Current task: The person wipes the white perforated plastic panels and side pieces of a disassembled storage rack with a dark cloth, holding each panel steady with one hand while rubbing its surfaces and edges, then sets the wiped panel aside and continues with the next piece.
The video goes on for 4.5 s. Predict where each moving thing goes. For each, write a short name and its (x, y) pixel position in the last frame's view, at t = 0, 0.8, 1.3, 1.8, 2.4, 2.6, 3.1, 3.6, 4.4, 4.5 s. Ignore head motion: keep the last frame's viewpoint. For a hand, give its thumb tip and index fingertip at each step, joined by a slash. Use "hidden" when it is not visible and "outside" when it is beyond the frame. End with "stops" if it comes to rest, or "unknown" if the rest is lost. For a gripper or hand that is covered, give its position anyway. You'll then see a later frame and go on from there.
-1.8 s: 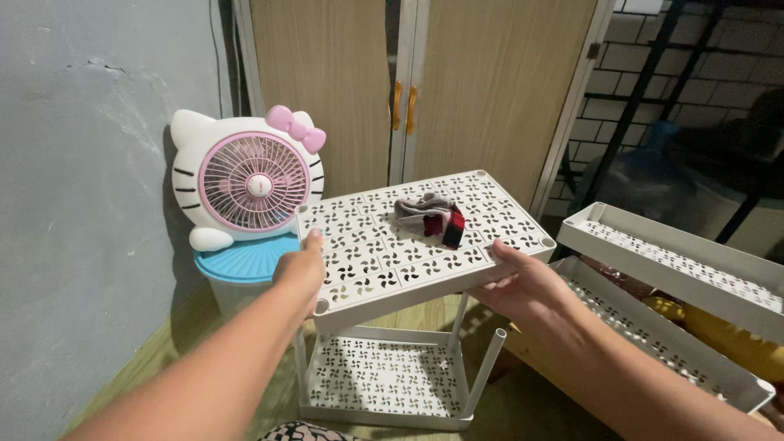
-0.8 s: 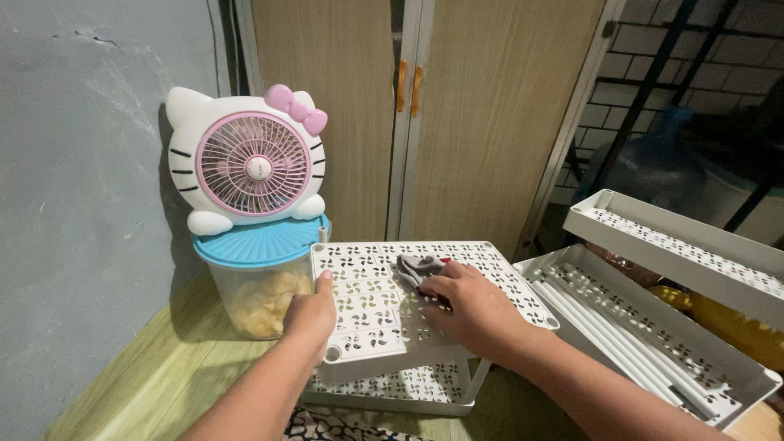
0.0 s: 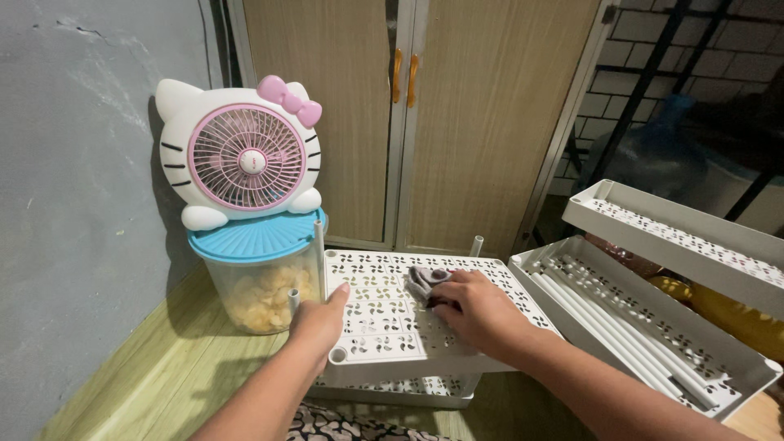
dark red and grey cloth: (430, 287) (444, 264) (453, 273) (408, 282) (489, 297) (447, 306) (507, 317) (547, 319) (425, 261) (397, 259)
left hand: (347, 288)/(334, 311) (384, 306)/(341, 254) (385, 304)/(344, 254) (387, 303)/(345, 254) (386, 309)/(340, 261) (384, 312)/(338, 267) (380, 314)/(334, 271) (380, 317)/(334, 276) (380, 318)/(336, 267) (380, 317)/(337, 265)
right hand: (438, 313)/(434, 298) (411, 311)/(430, 265) (435, 324)/(445, 282) (380, 346)/(398, 289) (459, 334)/(480, 298) (419, 370)/(434, 307) (483, 354)/(512, 312) (524, 345)/(552, 311) (410, 304)/(425, 262) (389, 313)/(400, 262)

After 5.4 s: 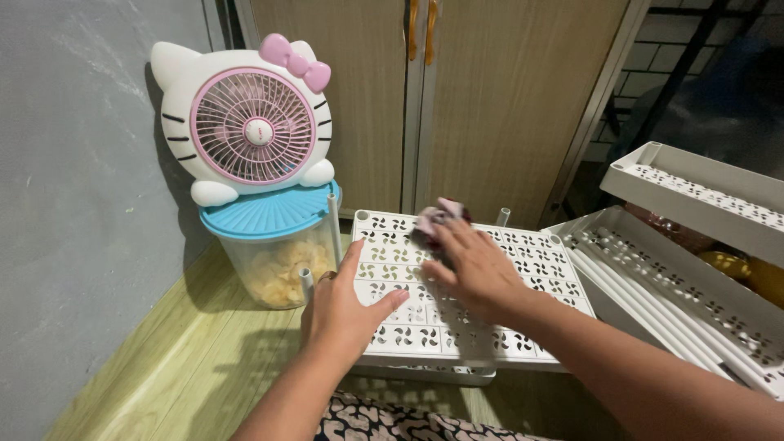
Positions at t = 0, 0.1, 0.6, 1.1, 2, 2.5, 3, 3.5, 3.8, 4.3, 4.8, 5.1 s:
dark red and grey cloth: (441, 224) (483, 228) (455, 252) (561, 275) (540, 277) (555, 289) (570, 293) (555, 301) (563, 312) (557, 323) (466, 338) (560, 326)
right hand: (426, 265)/(443, 224) (462, 260)/(482, 228) (450, 297)/(464, 254) (541, 306)/(570, 278) (552, 313)/(548, 294) (577, 276)/(566, 267) (569, 295)/(561, 276) (563, 310)/(547, 286) (573, 319)/(555, 299) (563, 324)/(547, 303) (477, 349)/(462, 328) (567, 328)/(556, 311)

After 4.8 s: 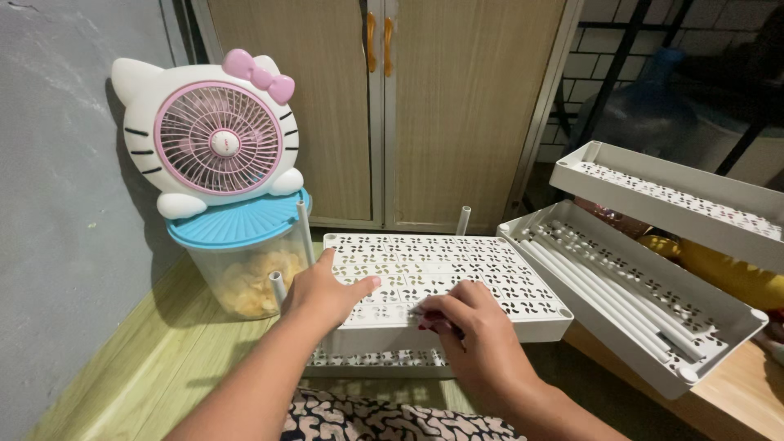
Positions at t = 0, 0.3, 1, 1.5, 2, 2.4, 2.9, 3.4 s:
white perforated plastic rack tray: (435, 285) (429, 285) (430, 282) (428, 281) (433, 281) (435, 291) (411, 248) (405, 251)
dark red and grey cloth: (432, 321) (519, 306) (554, 300) (543, 277) (539, 278) (530, 280) (556, 187) (544, 197)
left hand: (378, 284)/(326, 248) (376, 285)/(325, 248) (377, 287)/(323, 248) (377, 286)/(324, 248) (368, 281)/(334, 272) (352, 254)/(356, 270) (304, 192)/(313, 213) (287, 177)/(312, 193)
right hand: (443, 330)/(428, 312) (525, 307)/(515, 293) (557, 303)/(549, 289) (547, 283)/(545, 264) (533, 278)/(536, 271) (533, 278)/(538, 270) (555, 183)/(558, 174) (538, 192)/(538, 188)

